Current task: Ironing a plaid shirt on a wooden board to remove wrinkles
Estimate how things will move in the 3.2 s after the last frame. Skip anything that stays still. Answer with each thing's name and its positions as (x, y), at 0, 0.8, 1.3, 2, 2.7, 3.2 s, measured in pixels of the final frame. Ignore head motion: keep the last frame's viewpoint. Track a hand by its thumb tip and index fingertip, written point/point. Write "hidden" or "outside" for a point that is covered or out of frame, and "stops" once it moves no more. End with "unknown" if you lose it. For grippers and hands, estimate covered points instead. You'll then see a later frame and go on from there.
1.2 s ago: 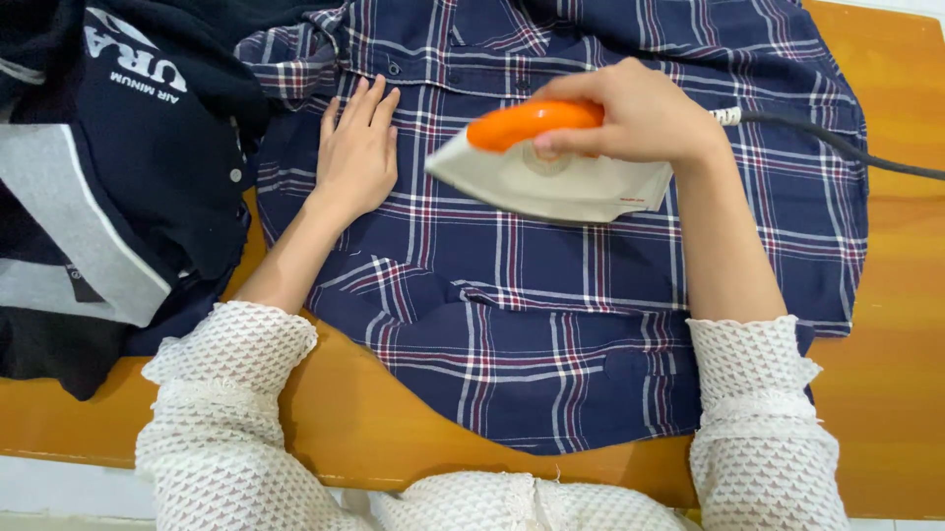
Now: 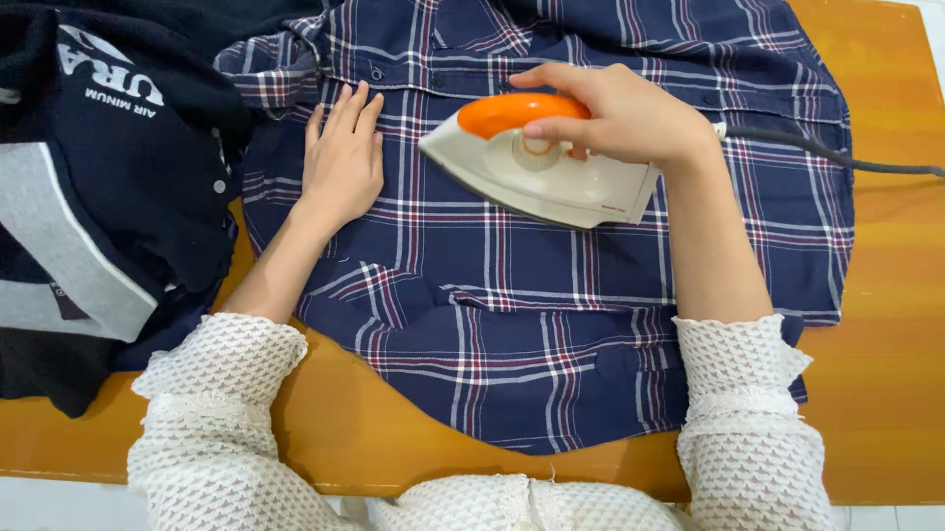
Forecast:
white iron with orange handle: (542, 159) (568, 154) (729, 170) (797, 201) (523, 255) (653, 253)
left hand: (376, 137)/(375, 96) (397, 144)/(387, 96) stops
right hand: (526, 146)/(513, 91) (562, 124)/(550, 85) (746, 142)/(733, 114) (823, 177)/(805, 143) (512, 249)/(480, 207) (656, 248)/(625, 199)

